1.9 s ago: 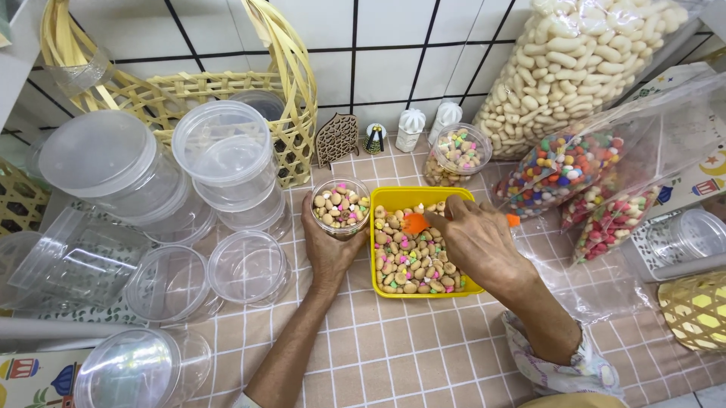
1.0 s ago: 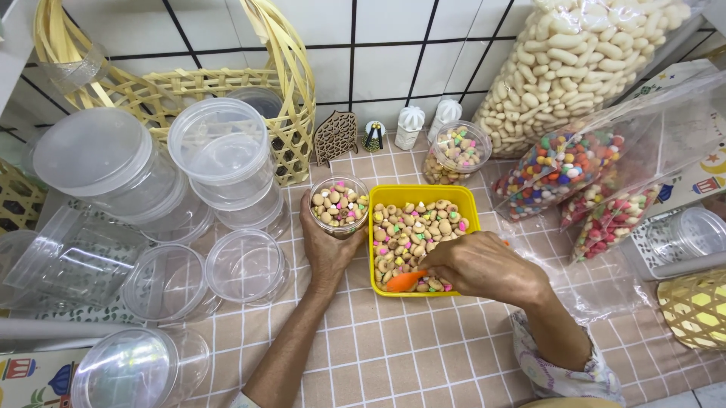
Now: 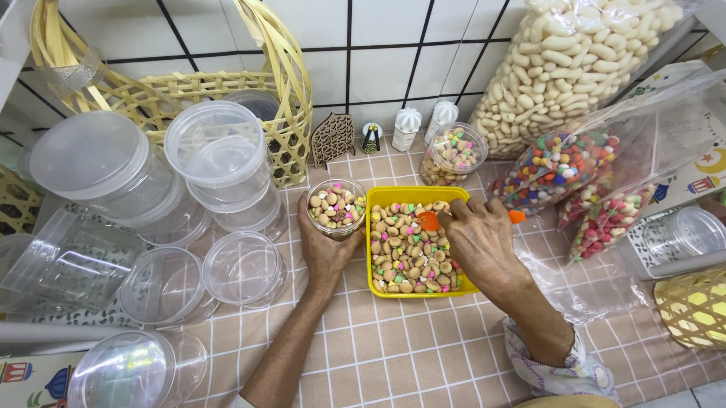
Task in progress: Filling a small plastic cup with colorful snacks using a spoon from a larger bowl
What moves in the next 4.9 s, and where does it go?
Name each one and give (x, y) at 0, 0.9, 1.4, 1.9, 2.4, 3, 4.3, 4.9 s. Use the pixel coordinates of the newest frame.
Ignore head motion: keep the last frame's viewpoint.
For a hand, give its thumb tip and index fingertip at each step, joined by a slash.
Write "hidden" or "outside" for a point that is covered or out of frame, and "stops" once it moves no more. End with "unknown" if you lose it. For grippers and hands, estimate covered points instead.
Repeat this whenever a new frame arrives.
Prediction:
orange plastic spoon: (463, 219) (437, 218) (440, 218) (447, 220) (442, 220) (429, 225) (423, 222) (422, 223)
right hand: (458, 226)/(445, 225) (432, 227)/(417, 227) (430, 228)/(416, 227) (446, 228)/(432, 232) (444, 228)/(429, 231) (425, 231)/(407, 228) (416, 227)/(404, 217) (414, 228)/(396, 218)

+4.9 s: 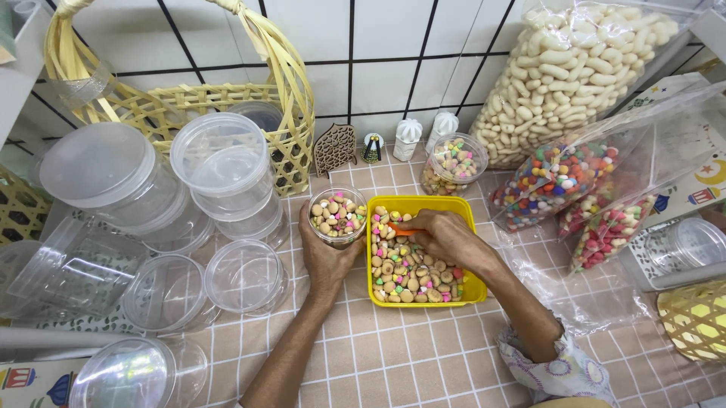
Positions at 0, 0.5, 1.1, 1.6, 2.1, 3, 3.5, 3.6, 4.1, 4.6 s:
orange plastic spoon: (422, 232) (427, 231) (419, 233) (420, 228) (421, 216) (410, 215) (437, 218) stops
right hand: (414, 237)/(396, 227) (426, 238)/(402, 230) (420, 243)/(398, 229) (421, 239)/(403, 225) (420, 230)/(404, 208) (423, 226)/(398, 207) (441, 234)/(430, 230) (434, 228)/(423, 223) (441, 223)/(428, 226) (442, 225)/(431, 229)

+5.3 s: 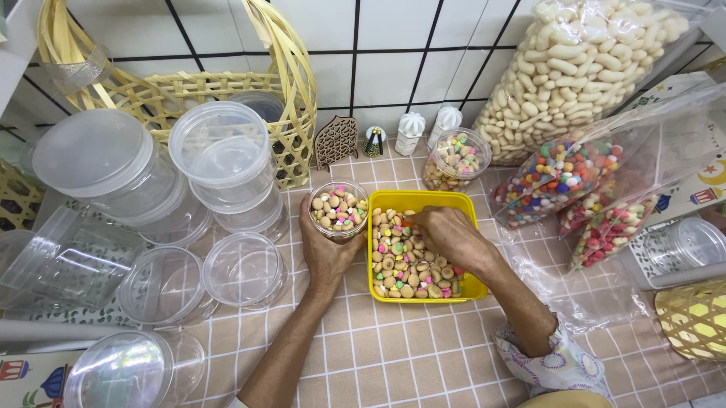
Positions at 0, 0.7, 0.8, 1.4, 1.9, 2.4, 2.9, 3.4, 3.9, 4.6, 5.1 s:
right hand: (424, 226)/(409, 227) (415, 226)/(406, 221) (414, 227)/(404, 222) (427, 228)/(403, 222) (434, 226)/(415, 223) (434, 224)/(422, 225) (439, 221)/(426, 227) (444, 225)/(430, 226) (441, 220)/(426, 223) (441, 224)/(434, 228) (422, 226)/(419, 228)

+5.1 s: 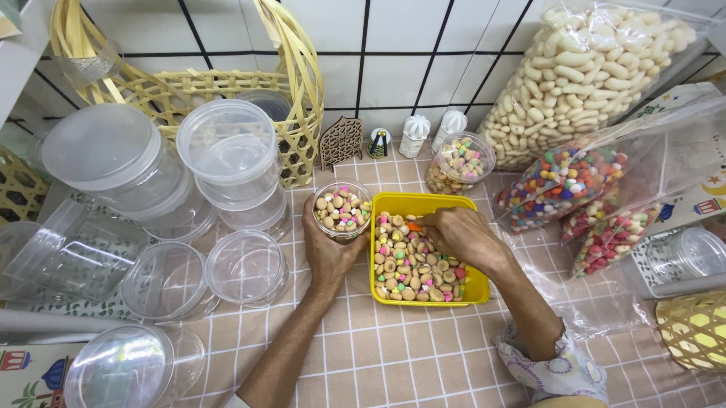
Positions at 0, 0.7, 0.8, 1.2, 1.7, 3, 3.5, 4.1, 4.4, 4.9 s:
orange plastic spoon: (432, 230) (424, 227) (423, 227) (423, 228) (423, 222) (425, 218) (428, 220) (422, 209) (406, 208) (437, 210)
right hand: (425, 228)/(422, 230) (420, 227)/(411, 221) (423, 228)/(414, 222) (424, 229)/(410, 223) (427, 224)/(414, 216) (431, 224)/(418, 214) (434, 224)/(420, 216) (432, 214)/(421, 202) (412, 212)/(398, 199) (452, 220)/(435, 209)

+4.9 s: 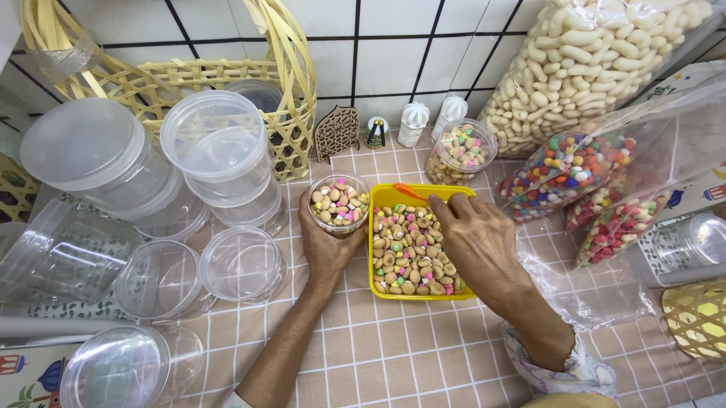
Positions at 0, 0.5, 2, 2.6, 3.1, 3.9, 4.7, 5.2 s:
orange plastic spoon: (436, 202) (440, 211) (437, 215) (432, 218) (428, 213) (426, 208) (430, 204) (393, 205)
right hand: (451, 212)/(433, 202) (445, 218)/(438, 222) (443, 223)/(426, 220) (428, 217)/(422, 217) (424, 212)/(416, 209) (430, 209)/(419, 204) (438, 206)/(427, 199) (397, 202)/(378, 194)

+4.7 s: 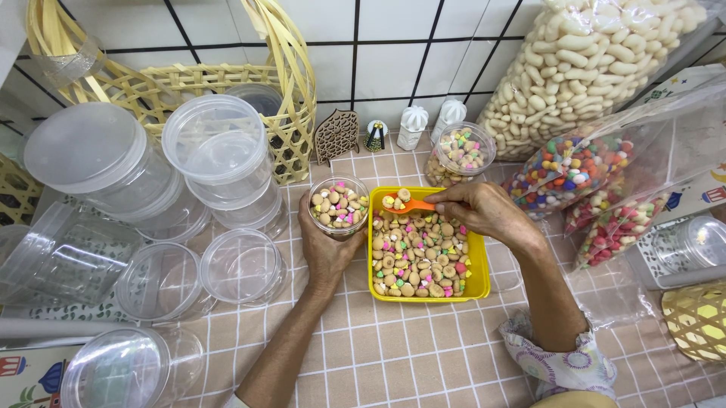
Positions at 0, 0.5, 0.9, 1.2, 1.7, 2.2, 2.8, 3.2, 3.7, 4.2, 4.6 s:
orange plastic spoon: (429, 206) (392, 207) (433, 205) (433, 215) (424, 223) (424, 227) (427, 220) (406, 209) (376, 203) (438, 244) (443, 215)
right hand: (437, 208)/(426, 201) (397, 204)/(377, 197) (446, 211)/(425, 207) (441, 219)/(427, 219) (417, 223)/(408, 220) (420, 226)/(410, 218) (435, 223)/(424, 213) (414, 210)/(404, 202) (396, 207)/(372, 200) (455, 247)/(445, 258) (456, 217)/(443, 225)

